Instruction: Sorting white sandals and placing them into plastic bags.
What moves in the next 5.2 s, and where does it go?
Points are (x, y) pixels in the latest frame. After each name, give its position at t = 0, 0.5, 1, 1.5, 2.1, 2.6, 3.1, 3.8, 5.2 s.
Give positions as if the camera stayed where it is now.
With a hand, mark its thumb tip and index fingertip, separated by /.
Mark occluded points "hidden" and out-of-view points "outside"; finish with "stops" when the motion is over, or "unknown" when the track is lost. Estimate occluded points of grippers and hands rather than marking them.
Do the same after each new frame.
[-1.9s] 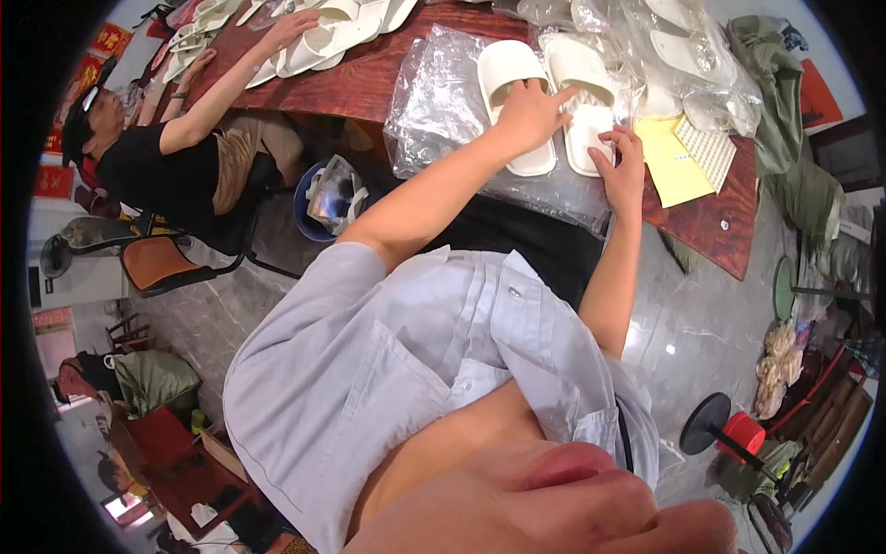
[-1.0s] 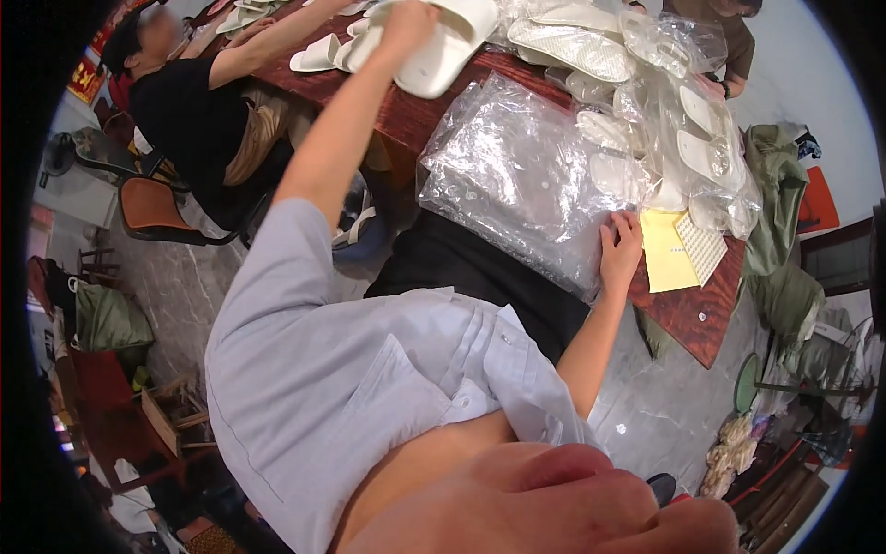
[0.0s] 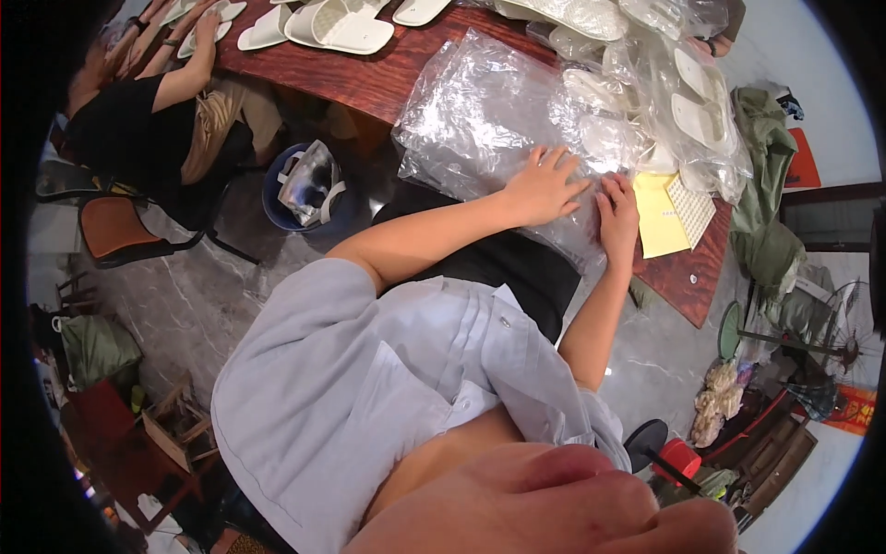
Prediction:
pair of white sandals: (574, 14) (574, 14) outside outside (537, 124) (527, 134) (528, 141) (513, 135) (608, 212)
clear plastic bag: (574, 14) (574, 14) outside outside (536, 126) (536, 144) (535, 148) (523, 148) (509, 125)
left hand: (576, 209)/(589, 183) (581, 215)/(591, 190) (582, 221)/(590, 193) (582, 216)/(591, 189) (578, 201)/(590, 176) (580, 217)/(593, 187) (562, 239)/(587, 210) (530, 39)/(530, 27) (590, 163)/(615, 129)
right hand: (600, 197)/(606, 182) (525, 27)/outside outside outside (585, 183)/(599, 159) (622, 179)/(614, 165) (598, 158)/(578, 143) (553, 174)/(528, 145) (613, 221)/(609, 201)

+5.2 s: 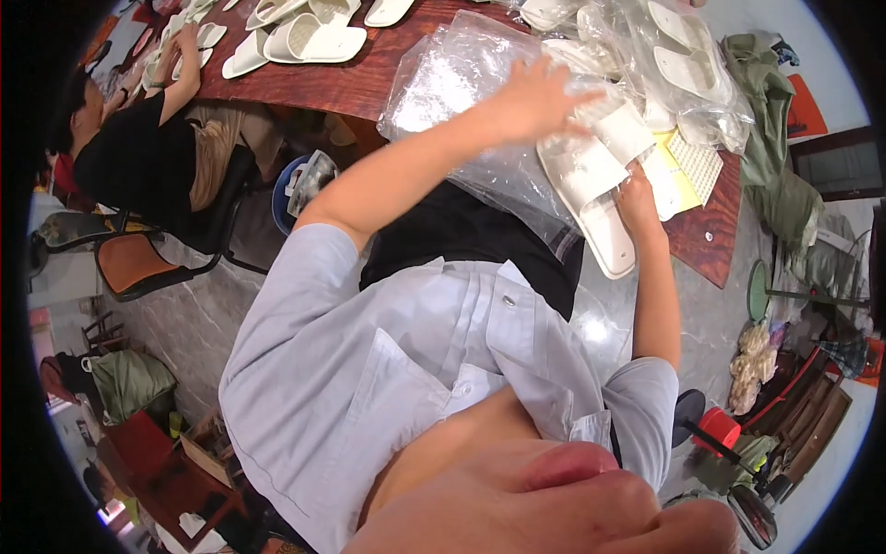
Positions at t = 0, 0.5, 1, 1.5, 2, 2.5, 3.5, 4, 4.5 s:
pair of white sandals: (609, 177) (659, 195) (550, 141) (555, 104) (545, 117) (551, 122) (555, 116) stops
clear plastic bag: (487, 104) (500, 118) (445, 103) (470, 113) (464, 109) stops
left hand: (578, 129)/(598, 90) (569, 174)/(582, 137) (567, 164)/(576, 130) (551, 158)/(560, 129) (444, 104)/(445, 88) (513, 103)/(519, 71) (561, 118)/(567, 76) (563, 116)/(566, 74) (568, 120)/(569, 76)
right hand: (616, 186)/(608, 166) (675, 199)/(669, 182) (593, 146)/(594, 115) (555, 106)/(558, 108) (543, 113)/(546, 104) (597, 160)/(597, 153) (593, 179)/(598, 175) (594, 176)/(598, 172) (593, 175)/(600, 164)

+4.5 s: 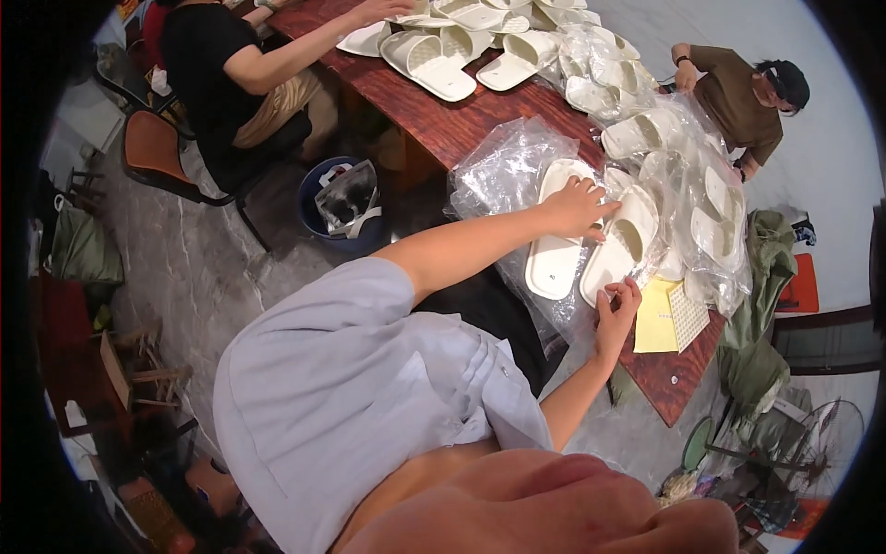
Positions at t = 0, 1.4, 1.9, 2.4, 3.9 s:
pair of white sandals: (592, 233) (558, 176) (465, 35) (457, 26) hidden
clear plastic bag: (713, 222) (713, 222) (713, 222) (713, 222) (712, 250)
left hand: (600, 243)/(618, 206) (591, 146)/(605, 124) outside (588, 297)/(606, 281) (590, 303)/(608, 285)
right hand: (600, 297)/(610, 291) (607, 292)/(613, 277) (609, 297)/(614, 284) (609, 295)/(614, 282) (763, 224)/(778, 198)

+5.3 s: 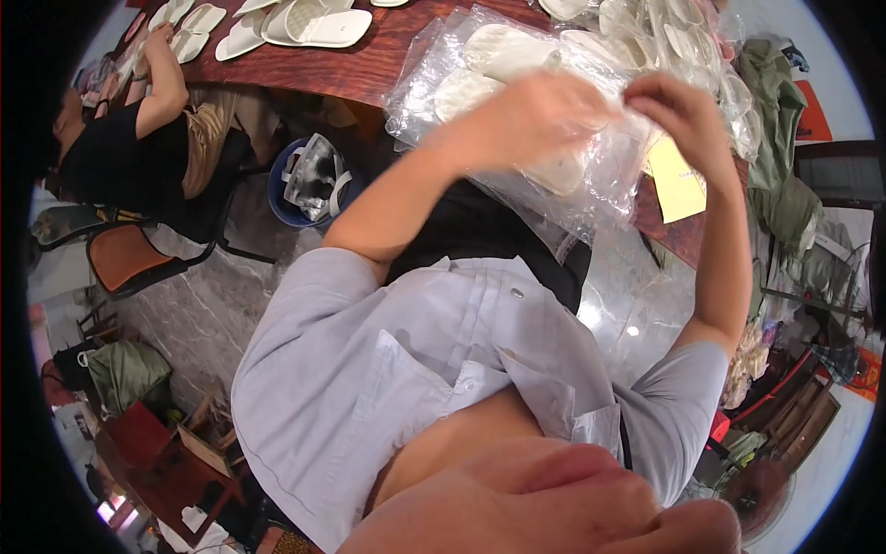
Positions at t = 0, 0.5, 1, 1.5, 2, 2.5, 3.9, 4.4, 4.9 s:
pair of white sandals: (519, 90) (531, 107) (530, 106) (535, 108) (533, 110) (536, 107) (529, 108) (612, 146) (614, 161)
left hand: (591, 142)/(622, 129) (481, 65)/(486, 50) (474, 64)/(481, 46) (478, 64)/(484, 50) (479, 64)/(485, 50) (481, 65)/(485, 45) (480, 66)/(487, 46) (472, 71)/(486, 55) (572, 109)/(592, 82)
right hand: (636, 107)/(630, 89) (616, 197)/(618, 176) (619, 199)/(626, 191) (618, 192)/(631, 176) (602, 185)/(610, 182) (615, 172)/(610, 155) (532, 119)/(531, 105) (610, 154)/(597, 124) (618, 179)/(614, 157)

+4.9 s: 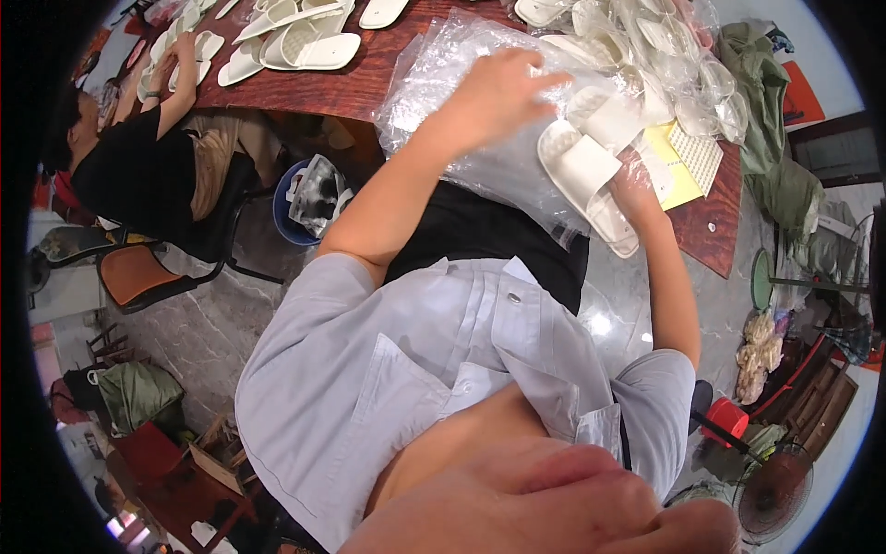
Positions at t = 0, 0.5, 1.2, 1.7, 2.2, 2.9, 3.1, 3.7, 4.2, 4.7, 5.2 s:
pair of white sandals: (602, 159) (621, 169) (635, 167) (532, 103) (552, 115) (559, 130) (555, 122) (564, 117) (567, 112) (553, 113) (551, 114)
clear plastic bag: (519, 122) (489, 115) (493, 108) (456, 100) (493, 111) stops
left hand: (547, 108)/(563, 80) (535, 197)/(564, 150) (538, 187)/(558, 147) (540, 182)/(549, 138) (503, 185)/(493, 156) (529, 134)/(527, 99) (551, 110)/(563, 72) (566, 100)/(581, 66) (578, 110)/(585, 75) stops
right hand: (605, 175)/(599, 154) (628, 184)/(618, 163) (606, 167)/(608, 138) (558, 112)/(555, 101) (552, 118)/(551, 109) (596, 167)/(598, 155) (593, 171)/(598, 163) (592, 171)/(599, 166) (593, 171)/(600, 167) (594, 170)/(602, 163) (597, 168)/(601, 160)

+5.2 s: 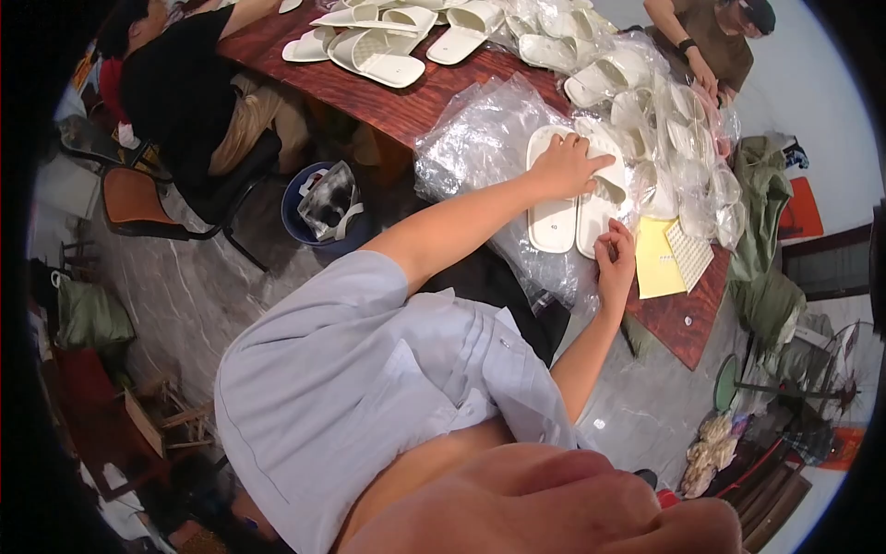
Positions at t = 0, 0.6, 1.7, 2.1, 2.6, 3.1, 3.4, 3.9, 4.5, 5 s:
pair of white sandals: (576, 187) (591, 193) (423, 11) (423, 11) (423, 11) (423, 11) hidden hidden hidden hidden
bagged pair of white sandals: (653, 183) (653, 183) (653, 183) (653, 183) (652, 167) (653, 174) (668, 192) (739, 220) (536, 183) (544, 172)
left hand: (592, 186)/(613, 162) (592, 180)/(612, 160) (546, 45)/(539, 27) (586, 238)/(603, 218) (585, 242)/(601, 217) (585, 243)/(597, 218) (587, 242)/(597, 217) (590, 241)/(606, 215) (582, 273)/(601, 247) (610, 305)/(634, 291)
right hand: (599, 247)/(604, 240) (587, 254)/(607, 226) (577, 262)/(597, 228) (584, 258)/(597, 231) (643, 191)/(672, 186) (684, 203)/(687, 207) (720, 222)/(723, 201) (813, 229)/(825, 203) (598, 124)/(574, 99) (646, 216)/(645, 213)

